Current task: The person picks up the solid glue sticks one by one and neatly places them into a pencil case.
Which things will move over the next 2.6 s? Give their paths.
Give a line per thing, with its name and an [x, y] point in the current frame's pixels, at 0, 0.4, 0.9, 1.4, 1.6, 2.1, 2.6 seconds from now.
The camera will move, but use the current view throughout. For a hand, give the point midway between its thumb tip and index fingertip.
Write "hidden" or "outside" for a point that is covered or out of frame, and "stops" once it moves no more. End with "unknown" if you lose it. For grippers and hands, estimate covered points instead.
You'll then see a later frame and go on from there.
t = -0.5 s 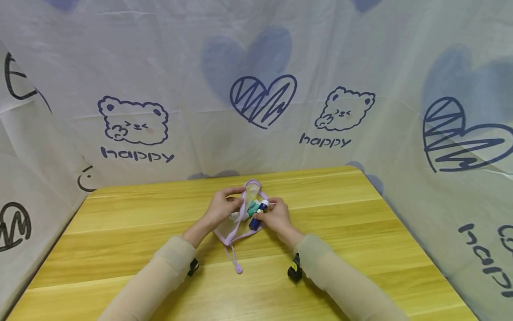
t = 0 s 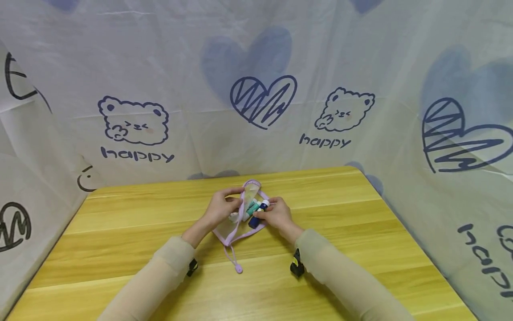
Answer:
left hand: [242, 193] [241, 193] [243, 191] [250, 194] [253, 199] [262, 210] [264, 215]
right hand: [260, 205] [260, 207] [260, 207] [264, 205] [265, 205] [275, 200] [269, 196]

